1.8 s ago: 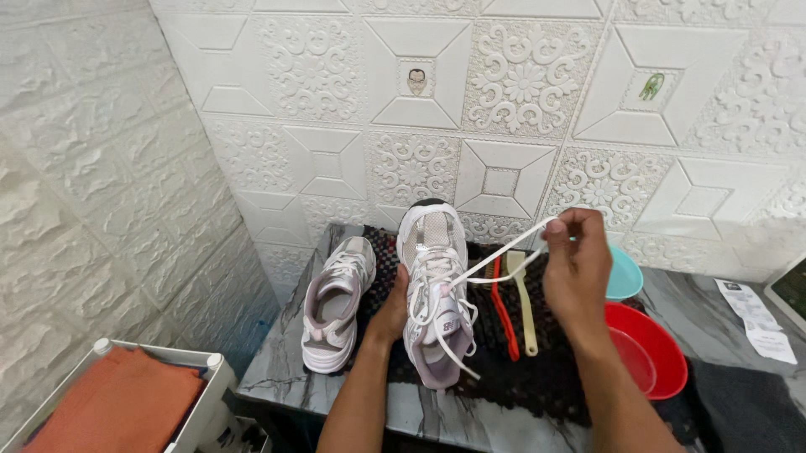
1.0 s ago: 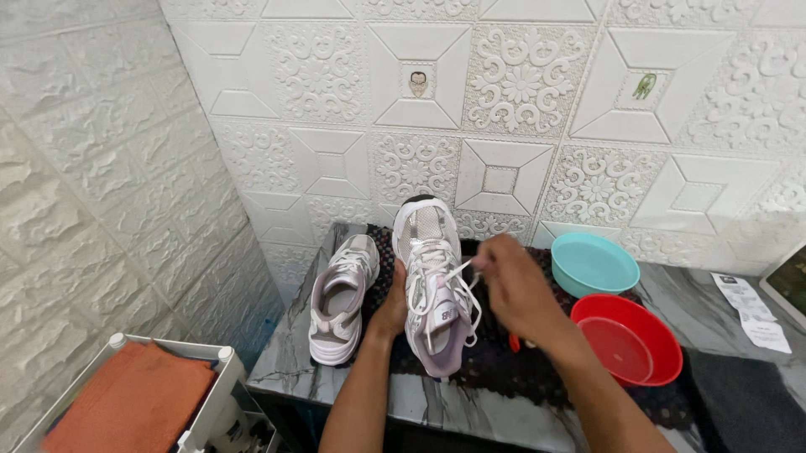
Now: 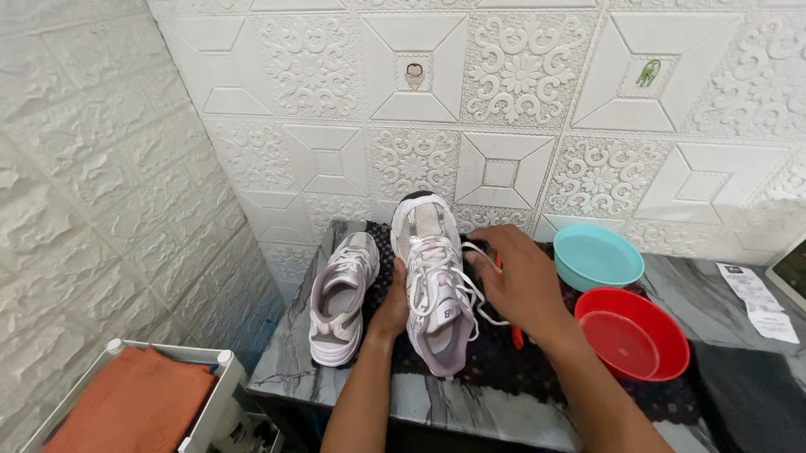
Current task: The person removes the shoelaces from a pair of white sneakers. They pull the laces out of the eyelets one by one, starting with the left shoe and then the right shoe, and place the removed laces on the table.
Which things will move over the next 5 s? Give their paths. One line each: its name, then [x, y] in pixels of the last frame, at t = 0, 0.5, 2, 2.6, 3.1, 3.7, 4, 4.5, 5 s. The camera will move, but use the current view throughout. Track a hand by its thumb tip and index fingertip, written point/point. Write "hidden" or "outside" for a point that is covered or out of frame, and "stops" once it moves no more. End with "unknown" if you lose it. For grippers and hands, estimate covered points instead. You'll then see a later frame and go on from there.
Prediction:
white shoelace: [448, 271] [427, 263] [421, 274] [424, 276] [435, 272] [435, 271] [425, 274] [389, 285] [428, 269]
left hand: [401, 256]/[425, 254] [408, 244]/[418, 251] [403, 243]/[420, 248] [418, 235]/[427, 262] [400, 243]/[429, 249] [400, 252]/[425, 252] [402, 246]/[421, 250] [415, 266]/[415, 266] [413, 239]/[425, 250]
right hand: [469, 260]/[472, 243] [442, 264]/[441, 260] [439, 288]/[439, 282] [436, 274]/[436, 262] [461, 289]/[469, 278] [466, 286]/[469, 279] [442, 278]/[431, 272] [382, 285]/[367, 271] [455, 273]/[451, 271]

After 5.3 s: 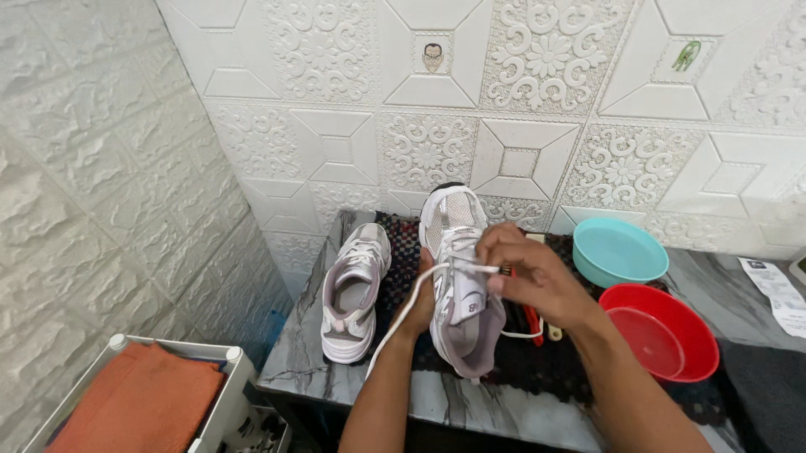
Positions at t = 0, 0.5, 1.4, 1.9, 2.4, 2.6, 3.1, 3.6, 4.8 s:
white shoelace: [453, 262] [481, 254] [448, 253] [478, 259] [458, 255] [469, 262] [480, 253] [462, 263] [466, 263]
left hand: [440, 241]/[447, 251] [441, 250]/[450, 247] [436, 237]/[448, 244] [425, 244]/[438, 248] [433, 250]/[442, 251] [426, 257]/[446, 245] [428, 242]/[441, 250] [427, 241]/[444, 244] [426, 248]/[433, 246]
right hand: [485, 291]/[495, 297] [580, 211]/[542, 203] [462, 258]/[468, 256] [517, 250]/[525, 232] [468, 293]/[482, 292] [483, 308]/[497, 313] [528, 270]/[526, 288] [472, 287]/[496, 283] [513, 277]/[510, 275]

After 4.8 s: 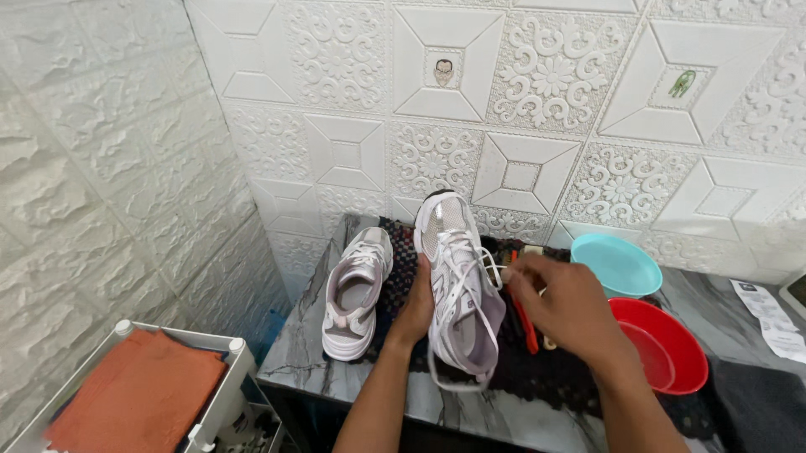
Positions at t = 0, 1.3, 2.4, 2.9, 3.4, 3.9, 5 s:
white shoelace: [469, 267] [461, 272] [458, 273] [452, 270] [455, 270] [458, 276] [481, 258]
left hand: [430, 250]/[436, 250] [425, 252]/[443, 253] [429, 258]/[446, 257] [433, 242]/[456, 245] [443, 238]/[454, 248] [437, 256]/[458, 257] [435, 262]/[442, 255]
right hand: [513, 282]/[510, 280] [489, 277]/[486, 255] [476, 269]/[466, 262] [469, 261]/[470, 262] [472, 270]/[465, 251] [472, 282]/[473, 276] [578, 237]/[568, 268]

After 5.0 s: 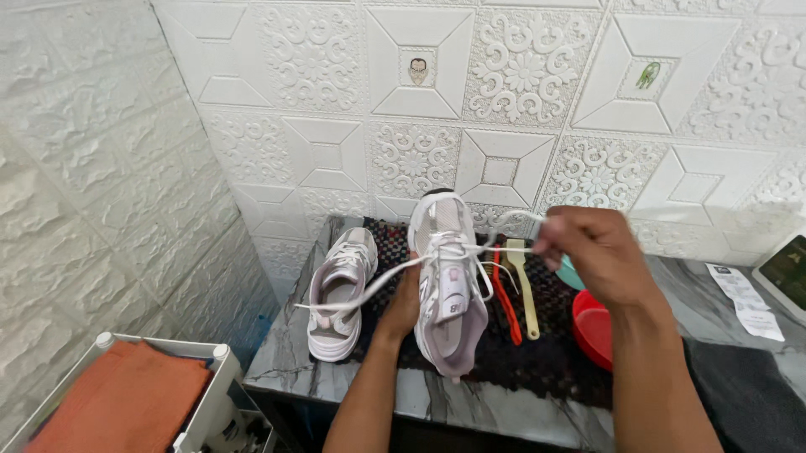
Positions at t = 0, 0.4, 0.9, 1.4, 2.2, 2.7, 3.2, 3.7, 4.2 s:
white shoelace: [456, 252] [433, 254] [463, 251] [431, 250] [438, 249] [449, 248] [469, 225] [464, 252] [450, 270]
left hand: [415, 258]/[424, 251] [417, 256]/[426, 252] [411, 250]/[425, 254] [415, 247]/[432, 247] [421, 254]/[431, 251] [412, 263]/[451, 262] [425, 260]/[447, 288] [414, 257]/[447, 258] [418, 257]/[454, 267]
right hand: [547, 227]/[540, 258] [447, 269]/[451, 265] [525, 223]/[528, 223] [435, 261]/[436, 259] [453, 250]/[440, 249] [458, 228]/[461, 229] [527, 79]/[525, 86] [508, 212]/[484, 213] [464, 241]/[457, 233]

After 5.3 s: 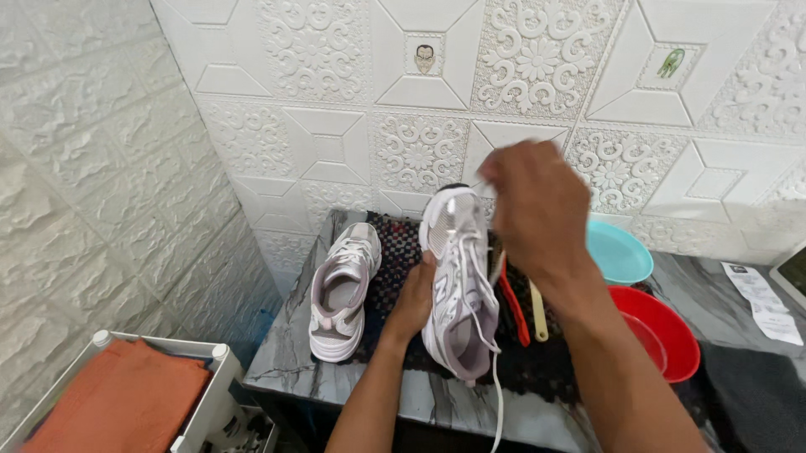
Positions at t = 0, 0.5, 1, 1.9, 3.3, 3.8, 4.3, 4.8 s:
white shoelace: [467, 255] [454, 264] [458, 263] [461, 260] [451, 264] [477, 236] [465, 263] [539, 166]
left hand: [422, 260]/[456, 269] [425, 257]/[463, 269] [424, 253]/[463, 267] [422, 260]/[457, 272] [420, 256]/[452, 259] [418, 261]/[451, 264] [421, 258]/[449, 254] [414, 259]/[431, 255]
right hand: [494, 174]/[491, 177] [434, 241]/[440, 226] [471, 263]/[487, 247] [486, 262]/[484, 238] [467, 245]/[466, 237] [713, 50]/[706, 40] [469, 240]/[482, 232] [682, 105]/[649, 93]

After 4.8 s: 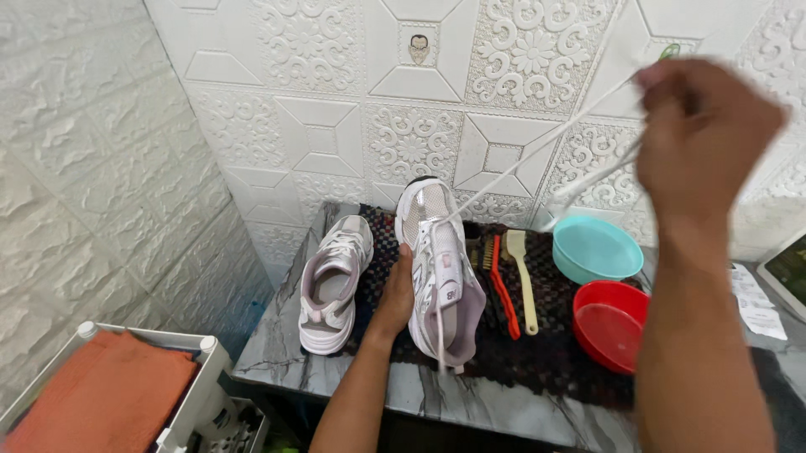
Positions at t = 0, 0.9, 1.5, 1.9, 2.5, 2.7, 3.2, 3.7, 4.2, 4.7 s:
white and lilac sneaker: [438, 272] [439, 274] [439, 274] [441, 277] [375, 283] [320, 297] [261, 348] [273, 335] [372, 283] [427, 274]
white shoelace: [529, 157] [471, 232] [481, 228] [527, 183] [563, 188] [596, 136] [531, 225] [532, 242] [718, 275] [718, 275]
left hand: [405, 252]/[422, 248] [406, 247]/[425, 248] [408, 246]/[425, 246] [407, 247]/[431, 248] [351, 247]/[376, 256] [285, 275]/[313, 271] [222, 326]/[257, 312] [251, 317]/[257, 330] [331, 265]/[335, 248] [306, 298]/[303, 301]
right hand: [671, 94]/[639, 82] [480, 214]/[474, 214] [450, 244]/[461, 238] [516, 185]/[528, 187] [524, 156]/[525, 157] [567, 108]/[584, 116] [518, 191]/[525, 200] [506, 241]/[513, 225] [569, 217]/[571, 203] [422, 278]/[454, 253]

